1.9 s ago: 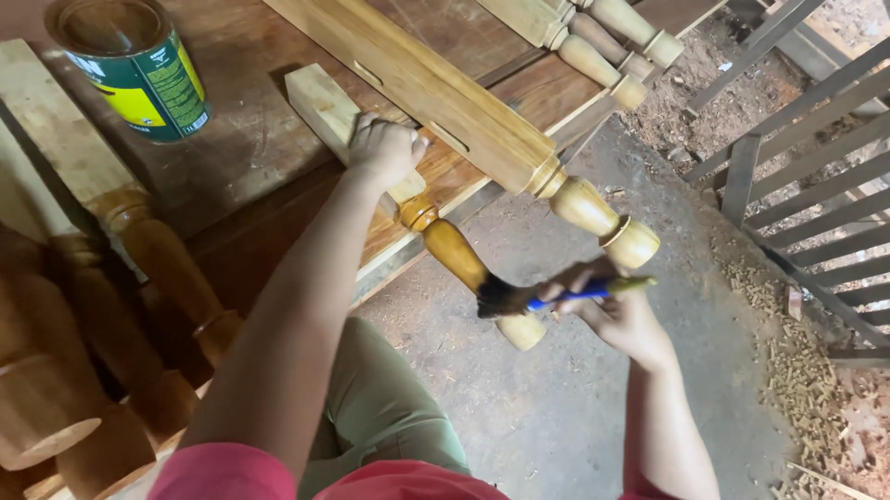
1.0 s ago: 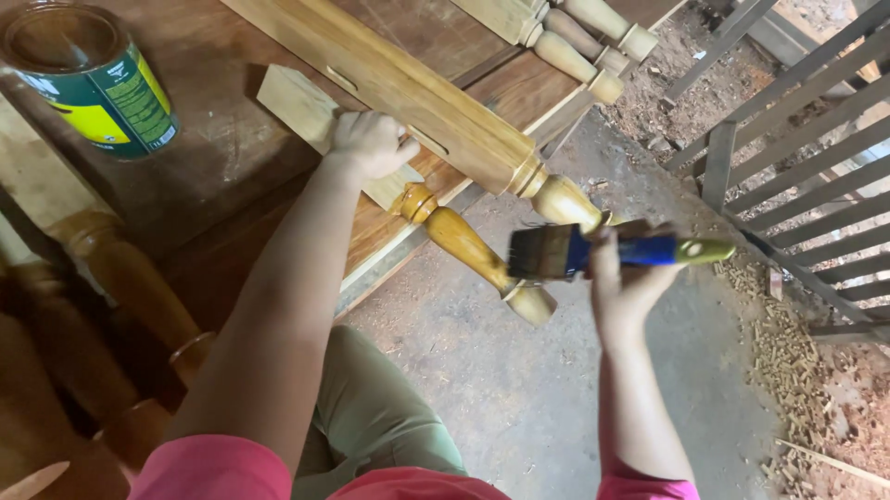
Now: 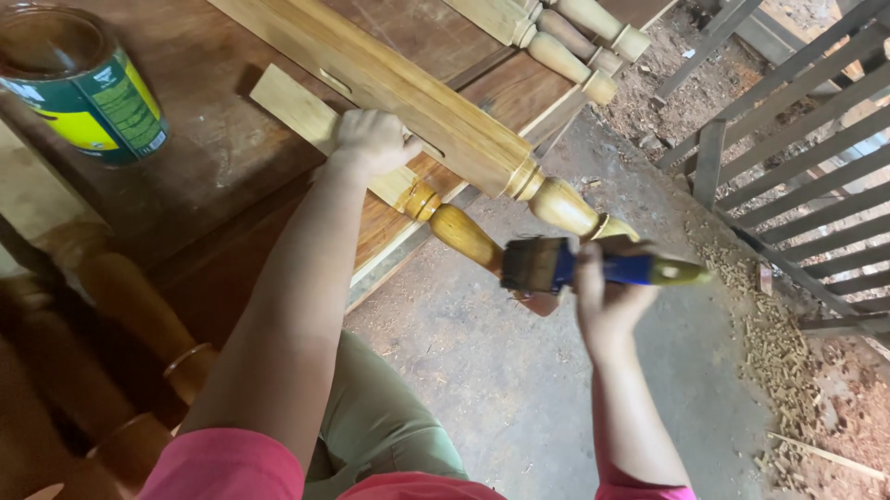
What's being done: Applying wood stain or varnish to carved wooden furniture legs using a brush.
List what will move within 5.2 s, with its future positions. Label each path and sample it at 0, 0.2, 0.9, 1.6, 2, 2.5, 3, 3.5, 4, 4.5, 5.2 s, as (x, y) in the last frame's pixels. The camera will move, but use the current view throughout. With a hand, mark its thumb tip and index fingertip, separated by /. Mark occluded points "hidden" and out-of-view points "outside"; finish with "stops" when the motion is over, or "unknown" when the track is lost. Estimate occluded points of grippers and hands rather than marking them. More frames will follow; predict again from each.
small turned wooden furniture leg: (406, 192) (406, 193) (395, 198) (392, 206) (380, 207) (366, 222) (352, 231) (358, 224) (378, 205) (382, 209) (365, 220)
blue paintbrush with yellow-green tip: (595, 267) (611, 286) (634, 272) (580, 258) (582, 248) (590, 267) (554, 291) (549, 275) (541, 271) (577, 286) (550, 315)
left hand: (418, 142)/(393, 145) (418, 143)/(391, 147) (397, 160)/(386, 159) (388, 162)/(378, 155) (368, 158)/(357, 158) (344, 171)/(327, 179) (348, 162)/(330, 160) (343, 158)/(317, 113) (357, 133)/(346, 102) (367, 138)/(367, 132) (312, 152)/(315, 139)
right hand: (587, 250)/(619, 251) (616, 277)/(647, 261) (642, 257)/(677, 259) (586, 228)/(628, 219) (589, 213)/(638, 197) (595, 230)/(645, 217) (555, 247)/(600, 238) (560, 241)/(591, 236) (546, 242)/(595, 229) (584, 254)/(620, 254) (557, 292)/(587, 299)

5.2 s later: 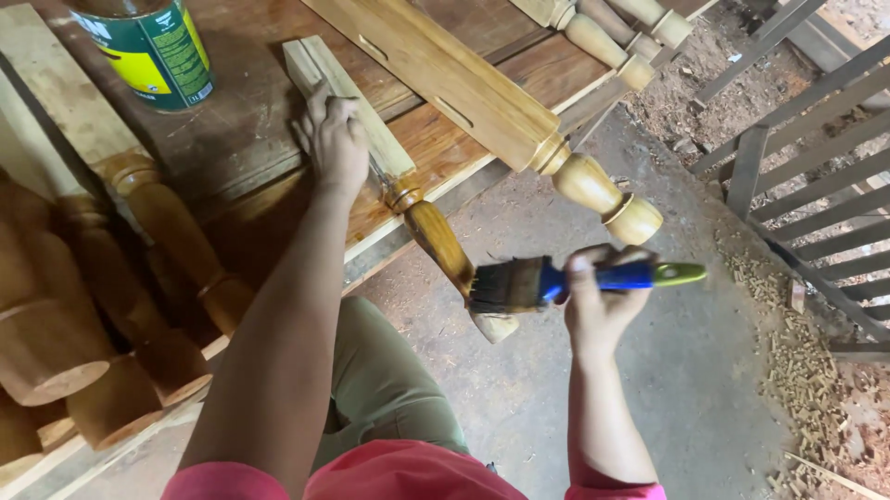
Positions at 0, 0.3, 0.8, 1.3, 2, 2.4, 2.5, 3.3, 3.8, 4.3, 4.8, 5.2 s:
small turned wooden furniture leg: (398, 186) (396, 185) (399, 186) (399, 179) (402, 178) (399, 180) (398, 182) (395, 173) (375, 186) (358, 195) stops
blue paintbrush with yellow-green tip: (577, 281) (548, 279) (574, 261) (473, 273) (578, 214) (588, 278) (598, 295) (643, 298) (577, 311) (580, 305) (497, 290) (517, 271)
left hand: (354, 114)/(358, 102) (396, 120)/(361, 89) (376, 108)/(359, 94) (378, 109)/(359, 91) (376, 99)/(363, 103) (384, 106)/(366, 102) (383, 107)/(362, 106) (376, 106)/(359, 104) (333, 108)/(332, 98) (349, 123)/(308, 103) (346, 122)/(291, 82) (347, 118)/(288, 82)
right hand: (586, 258)/(616, 267) (534, 255)/(576, 254) (580, 231)/(616, 227) (452, 259)/(481, 245) (566, 203)/(596, 190) (603, 256)/(631, 256) (613, 272)/(636, 275) (663, 283)/(679, 291) (599, 302)/(613, 294) (573, 294)/(604, 289) (480, 267)/(519, 266) (497, 247)/(539, 243)

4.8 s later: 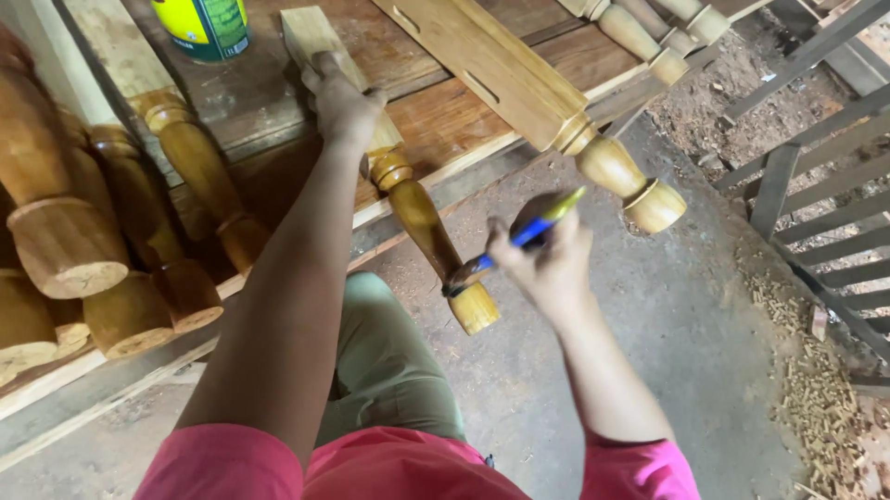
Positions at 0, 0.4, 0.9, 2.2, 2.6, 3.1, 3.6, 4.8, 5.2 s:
blue paintbrush with yellow-green tip: (512, 243) (533, 225) (572, 247) (566, 285) (626, 322) (596, 363) (695, 335) (609, 293) (588, 293)
left hand: (380, 95)/(334, 54) (381, 92)/(331, 53) (380, 92)/(327, 54) (373, 91)/(311, 55) (374, 95)/(306, 56) (374, 95)/(302, 59) (351, 82)/(289, 56) (311, 69)/(283, 62) (306, 68)/(283, 63)
right hand: (498, 221)/(534, 220) (515, 202)/(555, 198) (573, 214)/(615, 212) (589, 273)/(593, 282) (631, 319)/(657, 326) (596, 342)/(630, 359) (720, 336)/(733, 354) (623, 280)/(639, 290) (604, 280)/(620, 290)

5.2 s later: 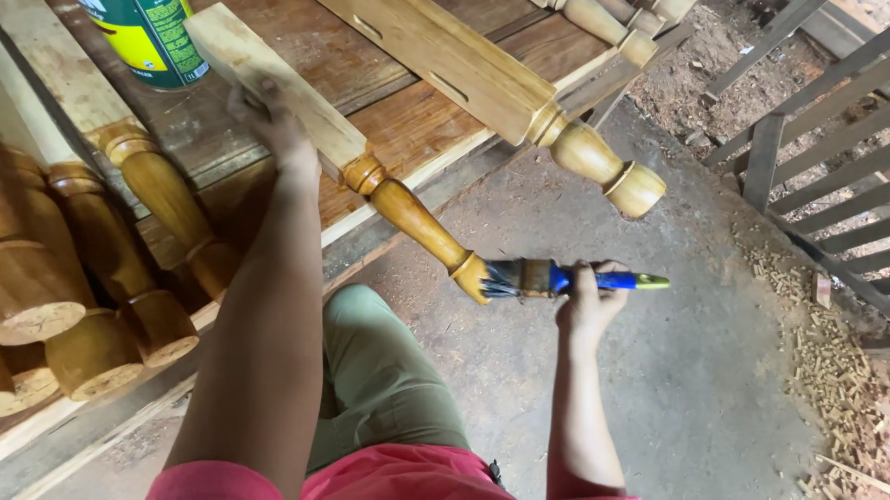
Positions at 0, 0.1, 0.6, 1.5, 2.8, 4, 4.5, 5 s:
blue paintbrush with yellow-green tip: (570, 279) (587, 283) (583, 281) (533, 254) (444, 311) (494, 264) (615, 249) (628, 269)
right hand: (585, 264)/(601, 273) (600, 269)/(616, 277) (585, 264)/(607, 281) (521, 227)/(535, 246) (426, 310)/(441, 317) (485, 236)/(500, 251) (619, 230)/(629, 244) (644, 258)/(654, 271)

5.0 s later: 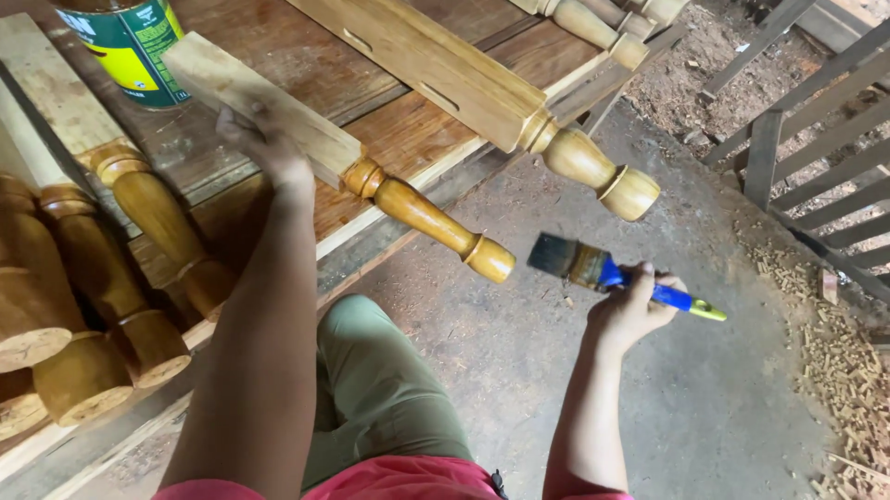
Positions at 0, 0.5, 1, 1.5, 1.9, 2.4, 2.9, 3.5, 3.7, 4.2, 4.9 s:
blue paintbrush with yellow-green tip: (626, 279) (641, 280) (640, 288) (579, 278) (565, 269) (580, 258) (513, 321) (481, 336) (493, 277) (611, 268) (561, 260)
left hand: (254, 108)/(230, 102) (249, 105)/(226, 92) (232, 112)/(249, 79) (224, 103)/(234, 98) (214, 113)/(231, 92) (213, 113)/(230, 98) (204, 114)/(219, 96) (203, 115)/(220, 91) (202, 112)/(223, 91) (203, 114)/(229, 89) (187, 127)/(213, 89)
right hand: (641, 268)/(651, 281) (659, 262)/(665, 282) (675, 295)/(665, 299) (589, 268)/(596, 285) (577, 252)/(591, 266) (576, 263)/(593, 267) (504, 333)/(511, 325) (469, 347)/(476, 341) (489, 292)/(490, 292) (614, 258)/(626, 269) (577, 251)/(585, 260)

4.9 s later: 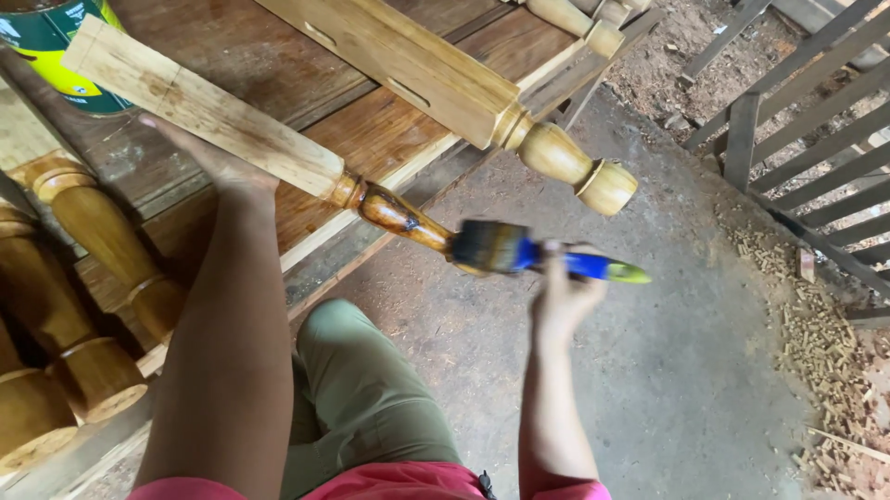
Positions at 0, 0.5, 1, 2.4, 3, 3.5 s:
small turned wooden furniture leg: (306, 164) (304, 164) (303, 163) (298, 164) (296, 158) (308, 145)
blue paintbrush with yellow-green tip: (545, 257) (522, 254) (475, 231) (582, 234) (562, 251) (604, 271)
left hand: (144, 132)/(173, 89) (143, 134)/(176, 94) (142, 135)/(169, 89) (143, 138)/(162, 87) (141, 134)/(157, 89) (182, 109)/(194, 87)
right hand: (561, 247)/(569, 256) (527, 237)/(541, 248) (486, 228)/(505, 232) (591, 217)/(596, 230) (585, 236)/(592, 245) (632, 268)/(637, 281)

